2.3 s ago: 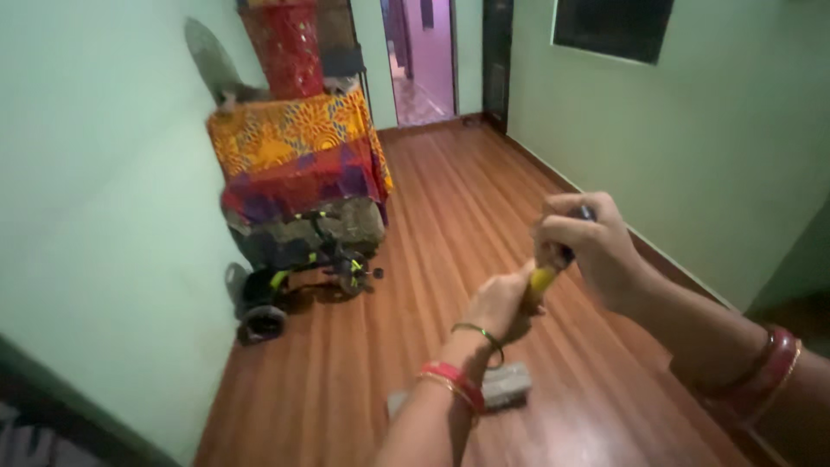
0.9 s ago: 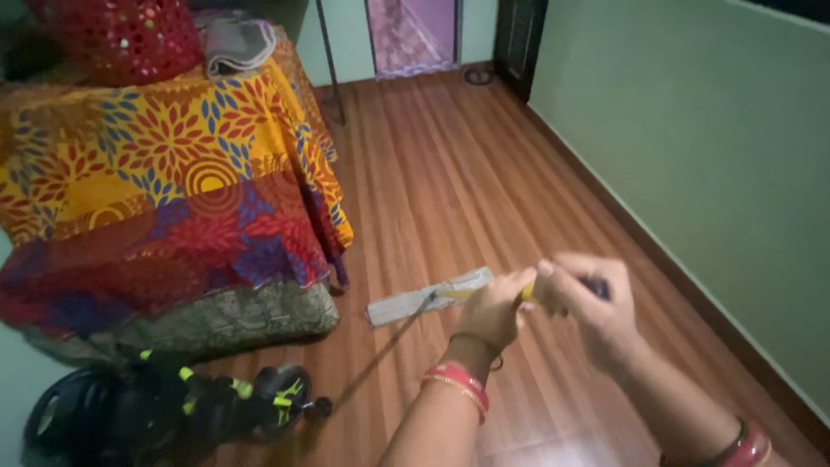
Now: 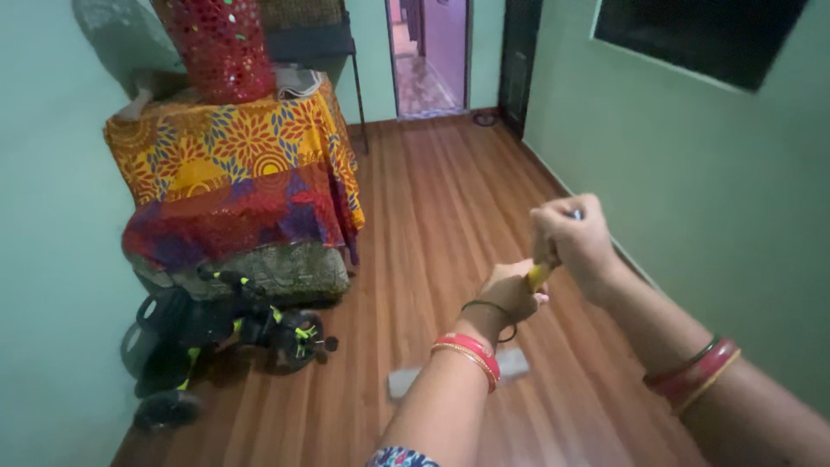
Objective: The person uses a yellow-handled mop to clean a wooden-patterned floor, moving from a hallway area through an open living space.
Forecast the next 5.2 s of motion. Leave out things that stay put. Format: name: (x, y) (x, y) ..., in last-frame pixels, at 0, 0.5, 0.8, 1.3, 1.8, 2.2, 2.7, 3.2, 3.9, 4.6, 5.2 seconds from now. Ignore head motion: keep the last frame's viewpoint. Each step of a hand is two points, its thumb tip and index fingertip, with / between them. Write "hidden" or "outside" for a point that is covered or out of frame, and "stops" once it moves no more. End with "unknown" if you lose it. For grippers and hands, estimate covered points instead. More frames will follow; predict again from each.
yellow-handled flat mop: (534, 279) (577, 347) (541, 262) (542, 130) (540, 97) (529, 76) (521, 73) (530, 72) (512, 84) (521, 110) (547, 136)
left hand: (545, 296)/(543, 286) (601, 307)/(612, 269) (570, 238)/(580, 204) (541, 163)/(550, 138) (537, 124)/(543, 107) (528, 102)/(533, 88) (521, 93)/(525, 81) (526, 88)/(533, 75) (537, 94)/(538, 95) (558, 106)/(557, 113) (603, 124)/(596, 136)
right hand: (540, 222)/(549, 247) (634, 160)/(670, 188) (583, 96)/(607, 118) (548, 63)/(561, 82) (545, 45)/(554, 62) (532, 38)/(538, 50) (525, 46)/(527, 54) (535, 54)/(538, 60) (533, 67)/(537, 72) (553, 67)/(559, 72) (598, 82)/(603, 91)

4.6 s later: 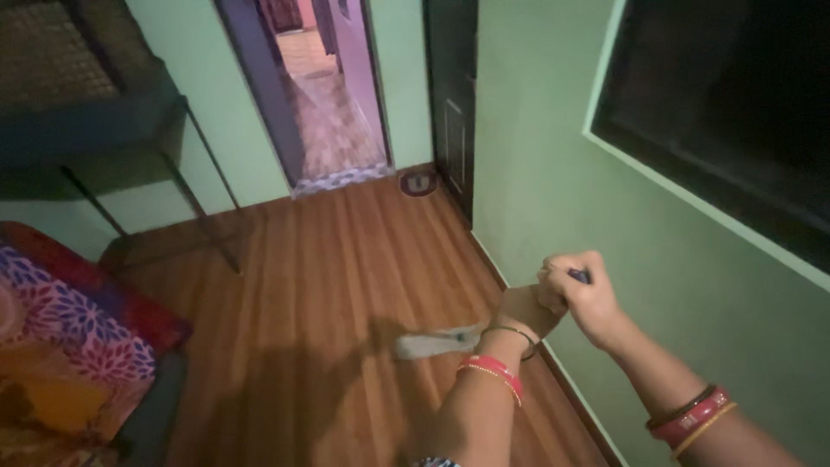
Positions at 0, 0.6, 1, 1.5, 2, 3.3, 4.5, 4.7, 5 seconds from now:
yellow-handled flat mop: (477, 335) outside outside hidden hidden hidden hidden hidden hidden
left hand: (552, 300)/(549, 304) outside outside outside unknown
right hand: (548, 277)/(565, 297) outside outside unknown

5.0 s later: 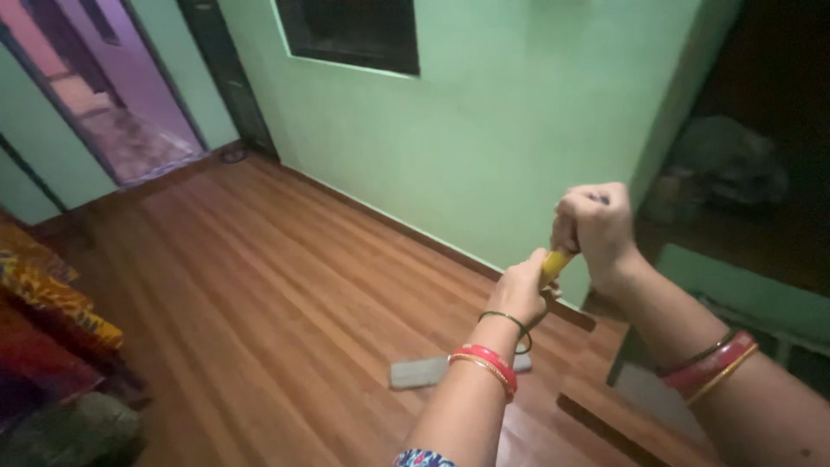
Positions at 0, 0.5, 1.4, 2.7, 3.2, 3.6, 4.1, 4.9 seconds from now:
yellow-handled flat mop: (551, 267) (584, 266) (501, 255) (510, 314) (528, 256) (500, 264) (466, 301) outside
left hand: (550, 286)/(546, 265) (575, 295)/(585, 255) (566, 268)/(572, 263) (518, 335)/(547, 315) (536, 279)/(546, 265) (568, 292)/(565, 293) (546, 325)/(547, 318) outside
right hand: (566, 206)/(566, 223) (611, 209)/(607, 227) (546, 233)/(547, 251) (519, 281)/(505, 297) (528, 233)/(524, 250) (531, 250)/(532, 269) (492, 277)/(493, 300) outside

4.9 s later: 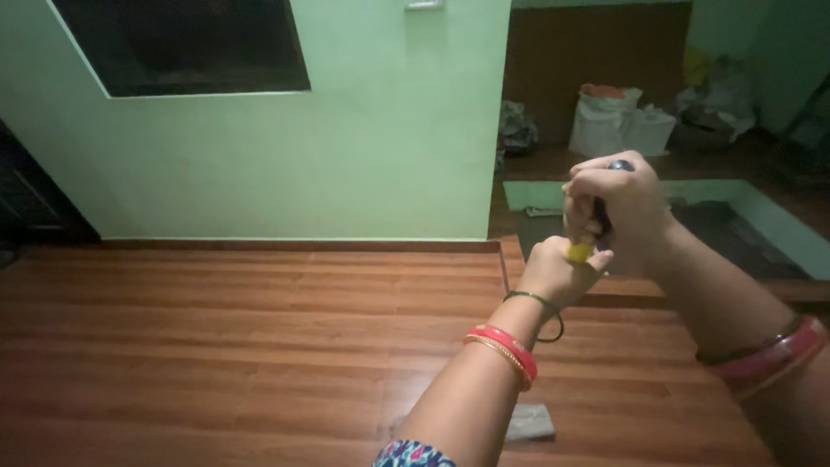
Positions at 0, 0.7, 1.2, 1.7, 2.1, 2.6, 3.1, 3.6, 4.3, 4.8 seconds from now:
yellow-handled flat mop: (578, 254) (476, 229) (473, 208) (468, 220) (471, 242) (619, 280) (804, 299) (632, 273) outside outside
left hand: (609, 254)/(594, 263) (535, 229)/(533, 235) (521, 222)/(519, 216) (503, 250)/(504, 250) (519, 266)/(517, 266) (647, 294)/(627, 286) (773, 334)/(780, 297) (671, 296)/(681, 301) outside/(805, 345) outside
right hand: (571, 191)/(598, 207) (531, 199)/(526, 220) (509, 194)/(508, 207) (495, 223)/(492, 233) (510, 237)/(510, 251) (647, 223)/(656, 257) outside (718, 264)/(702, 290) outside outside

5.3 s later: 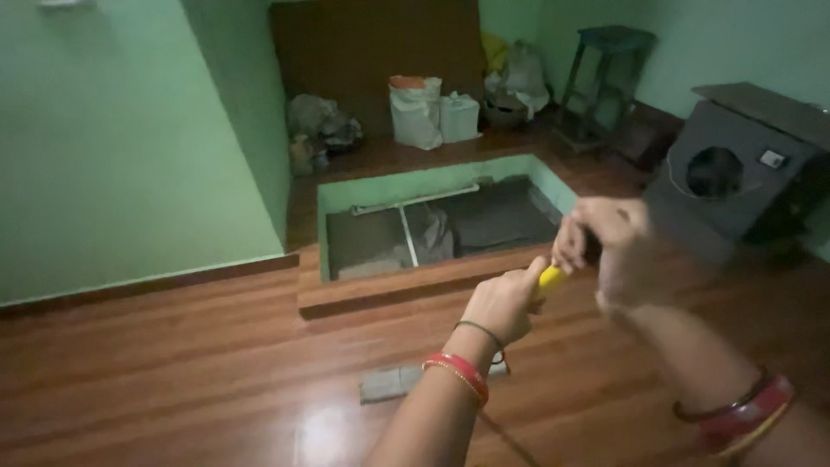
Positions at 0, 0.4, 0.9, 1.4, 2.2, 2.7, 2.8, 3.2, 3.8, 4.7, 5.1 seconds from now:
yellow-handled flat mop: (549, 278) (472, 264) (543, 361) outside (615, 287) (630, 243) (639, 234) (666, 235) outside outside outside
left hand: (536, 304)/(544, 270) (498, 286)/(508, 266) (602, 341)/(593, 322) outside (655, 301)/(671, 285) (661, 261)/(660, 238) (659, 248)/(661, 228) (691, 233)/(668, 228) outside outside outside
right hand: (581, 207)/(585, 247) (539, 254)/(538, 274) (665, 299)/(670, 332) outside (736, 265)/(741, 292) (741, 212)/(745, 233) (739, 196)/(742, 217) (731, 201)/(737, 215) outside outside outside

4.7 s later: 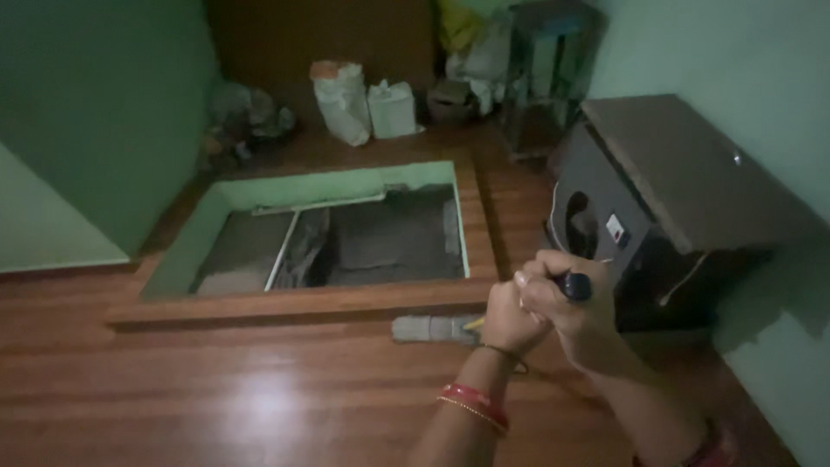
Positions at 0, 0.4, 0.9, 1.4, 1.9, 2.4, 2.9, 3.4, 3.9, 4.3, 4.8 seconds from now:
yellow-handled flat mop: (480, 323) (499, 335) outside outside hidden outside outside outside hidden hidden outside
left hand: (550, 291)/(547, 290) (563, 317)/(555, 302) (638, 407)/(617, 404) outside unknown
right hand: (524, 284)/(534, 302) (565, 309)/(567, 334) (685, 457)/outside unknown

